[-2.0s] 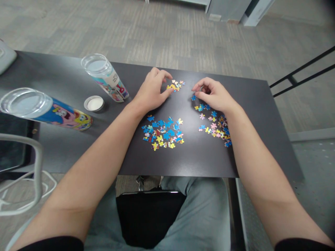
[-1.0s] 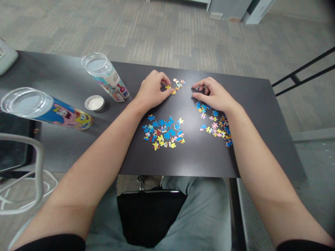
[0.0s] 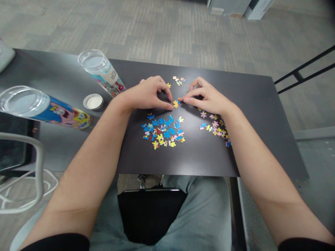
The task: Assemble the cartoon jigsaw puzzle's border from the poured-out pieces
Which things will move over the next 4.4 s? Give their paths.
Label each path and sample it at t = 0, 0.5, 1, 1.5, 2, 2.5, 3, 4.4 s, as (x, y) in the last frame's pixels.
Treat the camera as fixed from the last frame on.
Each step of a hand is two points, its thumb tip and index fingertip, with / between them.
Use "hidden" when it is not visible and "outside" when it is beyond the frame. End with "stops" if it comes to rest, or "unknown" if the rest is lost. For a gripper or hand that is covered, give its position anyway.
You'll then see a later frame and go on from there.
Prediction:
orange and blue puzzle piece: (180, 102) (180, 101) (177, 112) (177, 112) (177, 112) (177, 112) (177, 112) hidden
small yellow puzzle piece: (169, 85) (169, 85) (169, 86) (171, 90) (184, 101) (200, 105) hidden hidden
pale green puzzle piece: (179, 83) (179, 83) (179, 83) (179, 83) (179, 83) (180, 86) (181, 92) hidden
pink puzzle piece: (183, 79) (183, 79) (183, 79) (183, 79) (183, 79) (183, 79) (182, 79) (195, 99)
cream puzzle piece: (175, 78) (175, 78) (175, 78) (175, 78) (175, 78) (175, 78) (176, 82) (180, 105)
left hand: (171, 108)/(169, 102) (172, 96)/(166, 93) (167, 89)/(164, 82) (168, 92)/(164, 83) (176, 106)/(170, 85) (177, 101)/(179, 87) (178, 94)/(180, 85) (181, 117)/(182, 105)
right hand: (179, 103)/(178, 101) (180, 99)/(181, 90) (177, 99)/(180, 90) (179, 97)/(180, 90) (183, 102)/(182, 101) (187, 92)/(186, 90) (183, 93)/(181, 80) (196, 97)/(192, 99)

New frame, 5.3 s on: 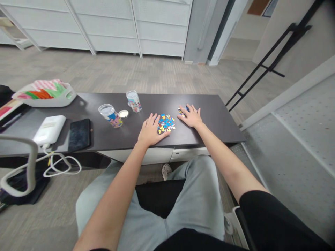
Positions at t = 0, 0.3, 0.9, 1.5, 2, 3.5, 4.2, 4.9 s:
pile of blue and yellow puzzle pieces: (166, 123) (166, 123) (166, 123) (165, 122) (164, 114) stops
pile of pink and blue puzzle pieces: (183, 112) (184, 109) (187, 106) (191, 106) (191, 105) (194, 104) stops
left hand: (170, 132)/(163, 115) (170, 131)/(163, 115) (173, 133)/(161, 115) (178, 124)/(173, 114) (175, 116)/(171, 108) (171, 118)/(159, 105) (166, 127)/(165, 113) (160, 126)/(163, 119)
right hand: (178, 116)/(180, 107) (177, 114)/(177, 108) (180, 112)/(179, 105) (177, 112)/(176, 105) (186, 103)/(185, 99) (174, 114)/(177, 106) (178, 123)/(176, 116) (170, 123)/(170, 121)

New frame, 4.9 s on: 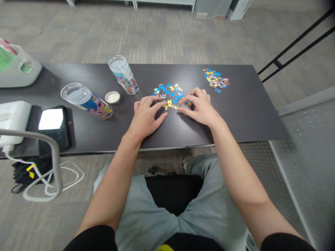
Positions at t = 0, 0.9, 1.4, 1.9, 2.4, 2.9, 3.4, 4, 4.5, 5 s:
yellow edge puzzle piece: (166, 107) (167, 116) (173, 119) (175, 119) (174, 118) (180, 116) (177, 116) stops
yellow corner puzzle piece: (176, 107) (180, 114) (179, 118) (177, 117) (177, 117) (183, 115) (181, 115) stops
yellow edge puzzle piece: hidden (172, 107) (172, 107) (172, 107) (172, 107) (170, 115) (170, 115) (169, 115) (170, 116) (172, 116)
left hand: (165, 113)/(168, 104) (165, 118)/(166, 115) (169, 120)/(172, 118) (171, 120)/(174, 118) (172, 120)/(173, 110) (168, 118)/(171, 115) (171, 117)/(167, 112) (169, 116)/(170, 115) (169, 119)/(170, 115) (170, 119)/(172, 115)
right hand: (178, 109)/(177, 105) (181, 117)/(180, 114) (178, 120)/(179, 118) (176, 120)/(177, 117) (177, 120)/(178, 118) (182, 117)/(184, 114) (179, 117)/(178, 116) stops

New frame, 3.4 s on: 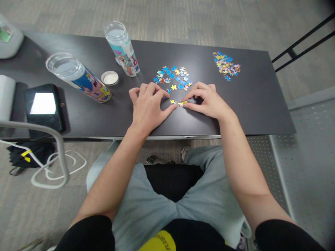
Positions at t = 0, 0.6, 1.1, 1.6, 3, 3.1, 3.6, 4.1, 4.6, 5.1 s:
yellow edge puzzle piece: (181, 104) (181, 104) (180, 104) (179, 105) (188, 103) (188, 103) (180, 107) (176, 107) stops
yellow corner puzzle piece: (184, 103) (184, 103) (184, 103) (183, 104) (191, 102) (191, 102) (184, 107) (179, 106) stops
yellow edge puzzle piece: (173, 102) (172, 102) (173, 103) (175, 104) (184, 103) (184, 103) (177, 106) (173, 108) stops
bright yellow puzzle piece: (174, 87) (174, 87) (174, 87) (174, 87) (174, 89) (173, 91) (173, 91) (175, 93) (180, 98) (178, 102)
left hand: (174, 105)/(170, 99) (172, 104)/(173, 102) (172, 106)/(173, 103) (173, 107)/(175, 103) (175, 107)/(178, 94) (174, 105)/(177, 94) (172, 103)/(173, 90) (169, 106)/(167, 91) stops
right hand: (183, 105)/(181, 104) (182, 106)/(181, 103) (182, 106)/(181, 103) (181, 106)/(179, 104) (194, 95)/(194, 90) (193, 97)/(192, 91) (184, 103)/(182, 98) (176, 96)/(174, 93) (177, 99)/(181, 97) (176, 101)/(178, 100)

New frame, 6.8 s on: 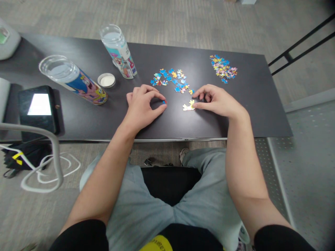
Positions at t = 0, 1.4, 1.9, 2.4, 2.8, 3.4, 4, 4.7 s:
blue puzzle piece with red tip: (164, 102) (169, 111) (170, 111) (166, 107) (165, 106) (165, 107) (164, 106) (162, 107)
red and white puzzle piece: (159, 83) (170, 102) (168, 101) (173, 104) (174, 106) stops
right hand: (190, 108)/(193, 100) (188, 96)/(189, 90) (170, 102)/(168, 100) (177, 105)/(171, 101) (176, 105)/(171, 102) (175, 110)/(173, 106) (193, 101)/(193, 96) (190, 98)/(189, 94)

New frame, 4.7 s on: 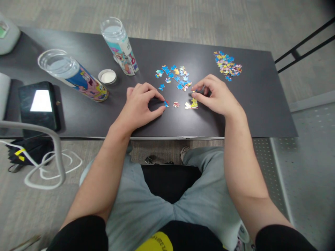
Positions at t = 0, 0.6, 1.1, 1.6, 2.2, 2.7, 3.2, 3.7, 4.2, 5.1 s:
yellow and blue puzzle piece: (191, 93) (193, 89) (189, 85) stops
left hand: (162, 107)/(163, 103) (163, 106)/(167, 99) (172, 105)/(172, 102) (172, 108)/(174, 105) (170, 106)/(179, 103) (173, 109)/(175, 103) (171, 108)/(174, 103) (163, 108)/(165, 104) (168, 109)/(170, 106) (168, 108)/(169, 106)
right hand: (192, 96)/(191, 92) (195, 90)/(194, 85) (191, 89)/(190, 84) (190, 89)/(190, 84) (191, 90)/(190, 85) (190, 90)/(190, 85) (191, 90)/(188, 84) (191, 90)/(189, 84) (189, 90)/(189, 85) (191, 90)/(188, 83)

